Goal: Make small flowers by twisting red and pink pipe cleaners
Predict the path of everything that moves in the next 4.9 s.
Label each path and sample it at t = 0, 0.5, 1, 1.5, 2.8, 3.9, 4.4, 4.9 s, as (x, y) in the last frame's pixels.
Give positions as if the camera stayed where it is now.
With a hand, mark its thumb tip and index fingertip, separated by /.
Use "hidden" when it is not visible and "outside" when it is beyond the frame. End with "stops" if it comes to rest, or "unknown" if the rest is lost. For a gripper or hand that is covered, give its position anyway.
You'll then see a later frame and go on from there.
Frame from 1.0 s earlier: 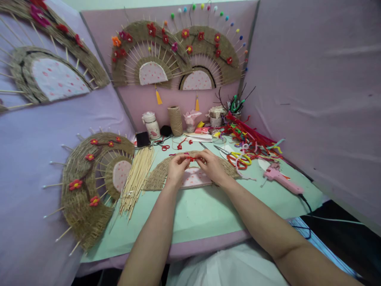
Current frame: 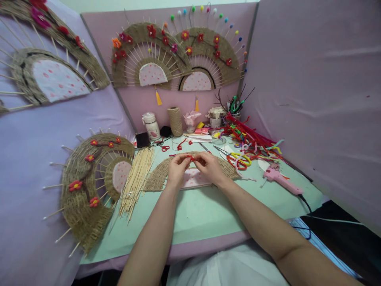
red pipe cleaner: (192, 159) (195, 164) (194, 163) (192, 157) (200, 160) (199, 156) (196, 152) (195, 156)
left hand: (191, 158)/(189, 156) (191, 157)/(189, 156) (188, 155)/(187, 155) (191, 156)/(191, 154) (194, 159)/(193, 157) (195, 161)/(195, 161) (194, 162)/(195, 161) (195, 165)/(199, 165)

